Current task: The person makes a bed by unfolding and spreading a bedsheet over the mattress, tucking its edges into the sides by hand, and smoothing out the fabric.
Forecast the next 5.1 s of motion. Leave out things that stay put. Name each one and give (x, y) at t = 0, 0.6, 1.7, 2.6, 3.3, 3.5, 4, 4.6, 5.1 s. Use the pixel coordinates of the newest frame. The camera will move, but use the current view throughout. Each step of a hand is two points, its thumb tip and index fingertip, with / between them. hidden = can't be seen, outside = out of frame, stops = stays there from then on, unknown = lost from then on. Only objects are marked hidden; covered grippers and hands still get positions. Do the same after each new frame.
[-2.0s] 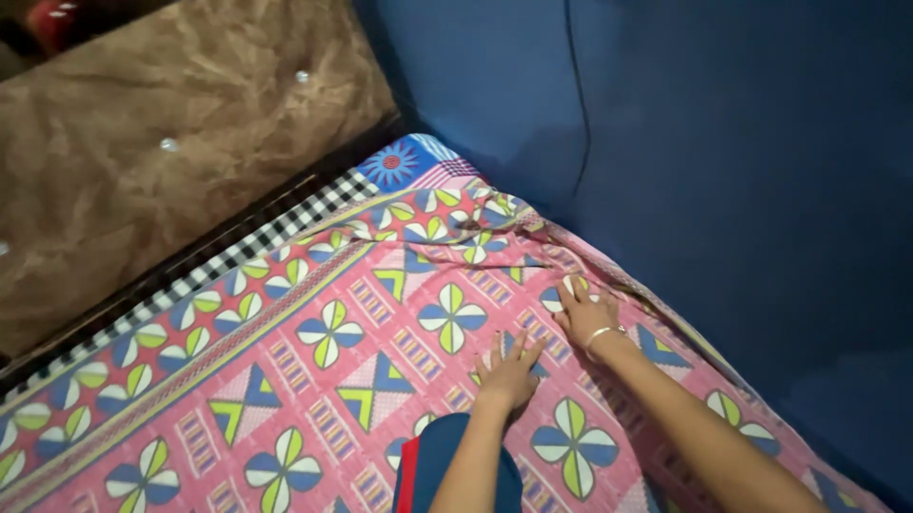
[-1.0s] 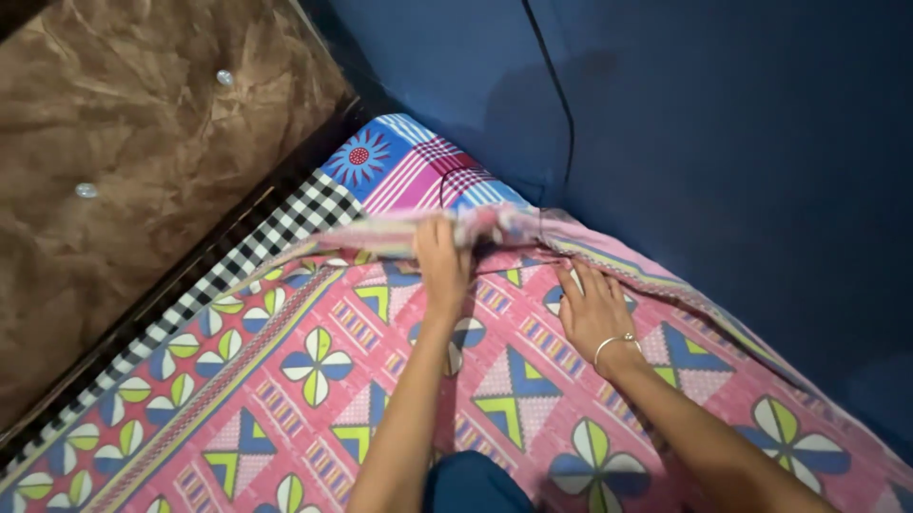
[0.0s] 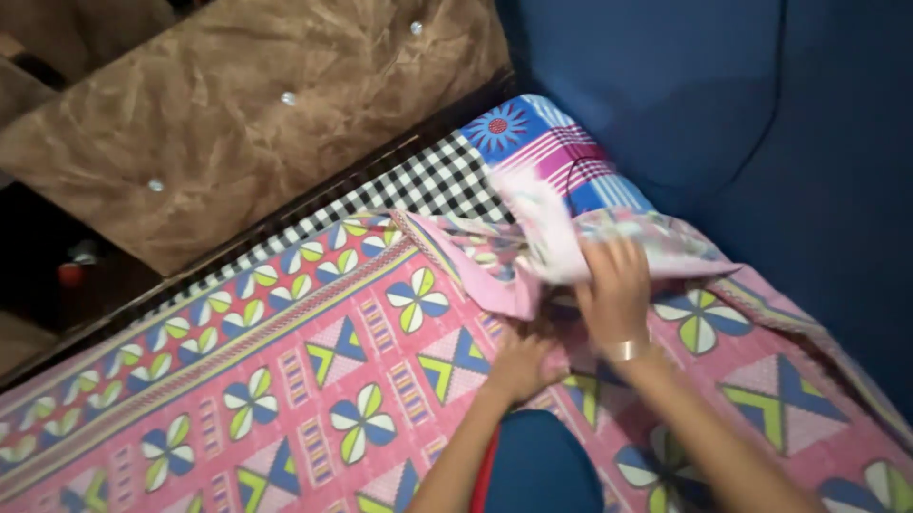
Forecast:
pink patterned bedsheet: (414, 378) (497, 328) (490, 313) (377, 427) (511, 402) (577, 418) (719, 449) (661, 401) (724, 442)
left hand: (561, 368)/(559, 332) (531, 180)/(513, 160) (499, 282)/(491, 251) (482, 381)/(469, 341) (464, 392)/(430, 358) (586, 405)/(576, 369) (815, 400)/(817, 368) (833, 389)/(824, 355) (867, 392)/(844, 349)
right hand: (579, 285)/(579, 259) (644, 373)/(640, 363) (601, 367)/(616, 318) (544, 444)/(537, 394) (689, 479)/(688, 426) (767, 479)/(775, 436) (834, 412)/(848, 386) (832, 370)/(837, 356) (871, 484)/(865, 473)

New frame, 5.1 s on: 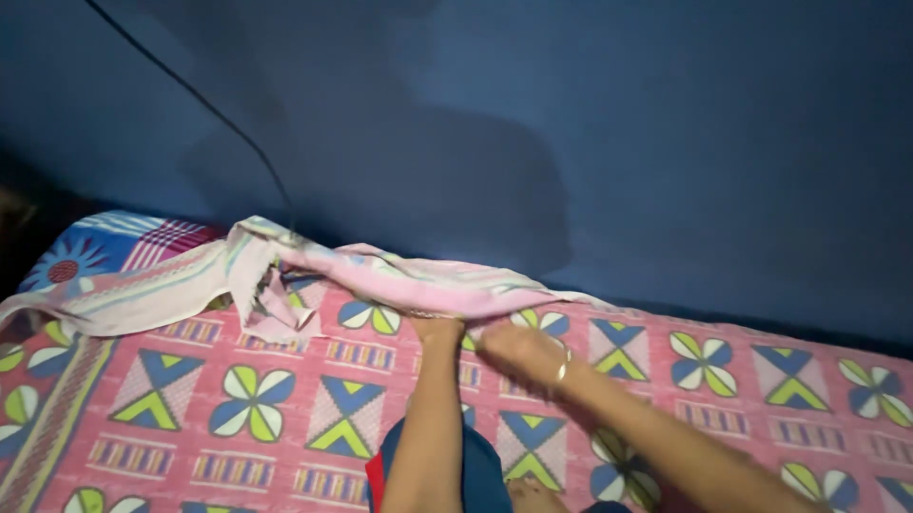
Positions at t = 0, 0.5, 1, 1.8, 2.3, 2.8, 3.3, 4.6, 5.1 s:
pink patterned bedsheet: (414, 392) (477, 412) (479, 417) (430, 395) (291, 428) (180, 464) (121, 459) (50, 447) (50, 447)
black cable: (221, 117) (221, 117) (221, 117) (221, 117) (221, 117) (221, 117) (221, 117) (266, 238) (263, 300)
left hand: (471, 293)/(451, 273) (488, 315)/(478, 300) (504, 307)/(477, 289) (506, 297)/(493, 294) (372, 329)/(356, 296) (281, 363)/(265, 361) (287, 350)/(251, 318) (277, 359)/(244, 326) (282, 358)/(250, 327)
right hand: (491, 350)/(487, 346) (558, 373)/(546, 338) (525, 341)/(518, 319) (522, 313)/(535, 305) (491, 326)/(490, 324) (369, 363)/(344, 327) (292, 253)/(297, 252) (107, 10)/(141, 45) (135, 198)/(122, 181)

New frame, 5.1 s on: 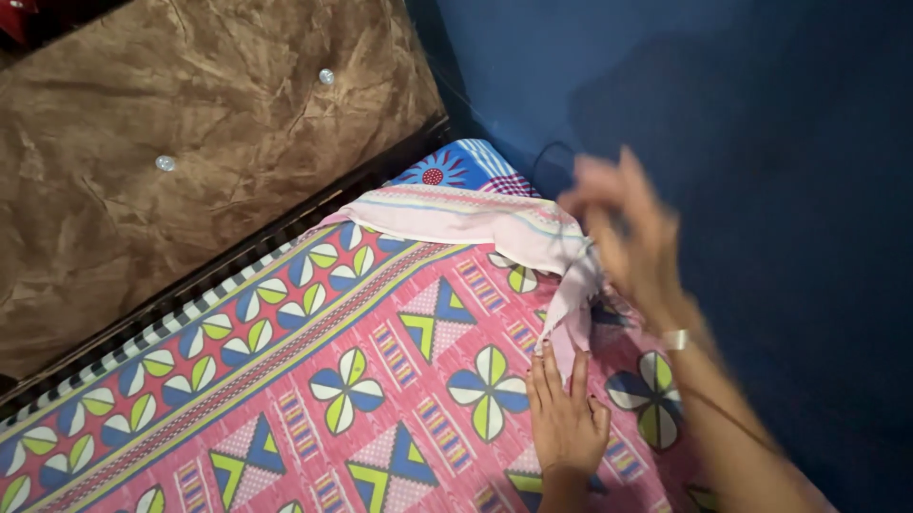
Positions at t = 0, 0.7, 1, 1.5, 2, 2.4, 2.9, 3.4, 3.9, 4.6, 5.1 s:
pink patterned bedsheet: (414, 378) (414, 378) (414, 378) (402, 372) (417, 369) (420, 328) (421, 328) (427, 319) (463, 291) (441, 283) (430, 280)
black cable: (728, 413) (693, 249) (748, 297) (629, 120) stops
left hand: (594, 400)/(577, 351) (597, 398)/(574, 346) (595, 396)/(576, 346) (597, 393)/(575, 347) (477, 383)/(466, 345) (458, 354)/(434, 318) (455, 349)/(431, 314) (465, 298)/(454, 259) (457, 183)/(444, 181) (447, 178)/(437, 177) (456, 180)/(443, 169)
right hand: (594, 210)/(597, 192) (591, 224)/(591, 212) (549, 60)/(541, 52) (560, 263)/(571, 228) (531, 273)/(508, 251) (522, 151)/(518, 132) (521, 217)/(532, 196) (522, 196)/(529, 175) (525, 153)/(532, 168) (520, 172)/(516, 154) (503, 127)/(495, 123)

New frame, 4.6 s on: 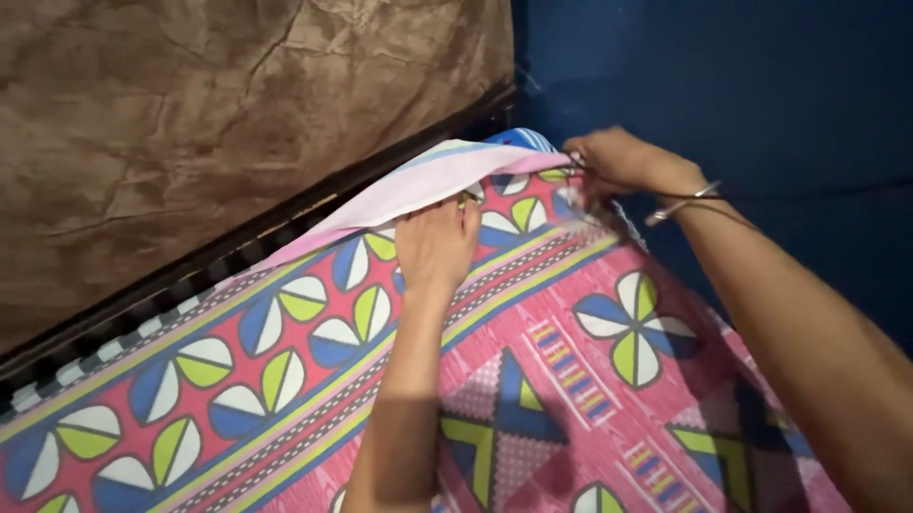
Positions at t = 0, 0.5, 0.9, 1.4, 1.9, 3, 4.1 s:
pink patterned bedsheet: (442, 356) (429, 353) (431, 353) (443, 349) (447, 355) outside outside
left hand: (472, 201)/(456, 192) (485, 206)/(467, 181) (478, 210)/(454, 167) (485, 206)/(454, 162) (476, 207)/(449, 169) outside outside
right hand: (577, 195)/(575, 165) (563, 123)/(552, 116) (570, 185)/(572, 141) (589, 198)/(563, 230) (667, 287)/(645, 266) outside unknown

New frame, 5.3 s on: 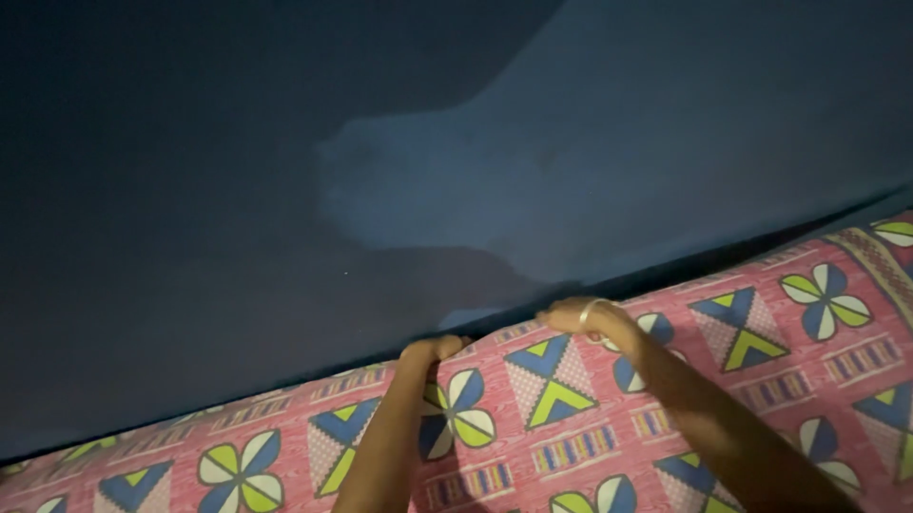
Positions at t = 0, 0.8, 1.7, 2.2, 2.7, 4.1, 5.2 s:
pink patterned bedsheet: (542, 420) (499, 422) (459, 432) (449, 430) (453, 431) (446, 431) (628, 444)
left hand: (475, 325)/(457, 328) (476, 337)/(459, 337) (493, 318)/(492, 344) (496, 339)/(492, 338) (484, 349)/(483, 331) (493, 344)/(475, 334) (414, 355)/(407, 369)
right hand: (541, 318)/(550, 323) (545, 323)/(549, 327) (585, 312)/(589, 330) (566, 307)/(567, 329) (578, 319)/(583, 339) (540, 314)/(555, 322) (704, 363)/(690, 332)

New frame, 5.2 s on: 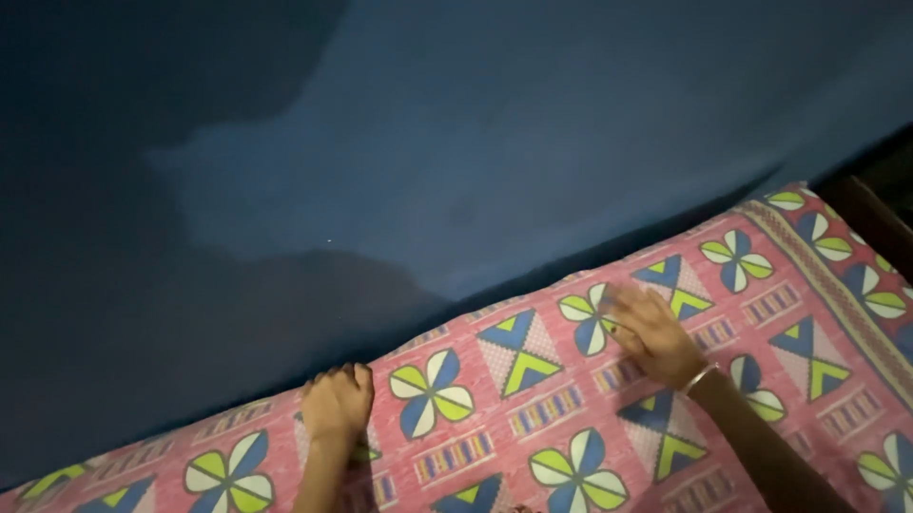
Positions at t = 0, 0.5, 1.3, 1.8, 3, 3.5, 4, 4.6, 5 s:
pink patterned bedsheet: (571, 406) (566, 419) (675, 475) (570, 506) (405, 474) (313, 468) outside outside (414, 422)
left hand: (358, 364)/(352, 381) (370, 398)/(363, 364) (598, 409)/(593, 364) (495, 439)/(458, 435) (406, 409)/(376, 368) (403, 401)/(376, 364) (401, 381)/(379, 342) (352, 367)/(343, 373) (342, 364)/(333, 349)
right hand: (622, 321)/(607, 296) (548, 290)/(555, 291) (691, 430)/(672, 392) (584, 317)/(587, 307) (480, 363)/(479, 324) (418, 403)/(403, 363) (392, 341)/(395, 321) (390, 366)/(390, 362) (381, 347)/(386, 342)

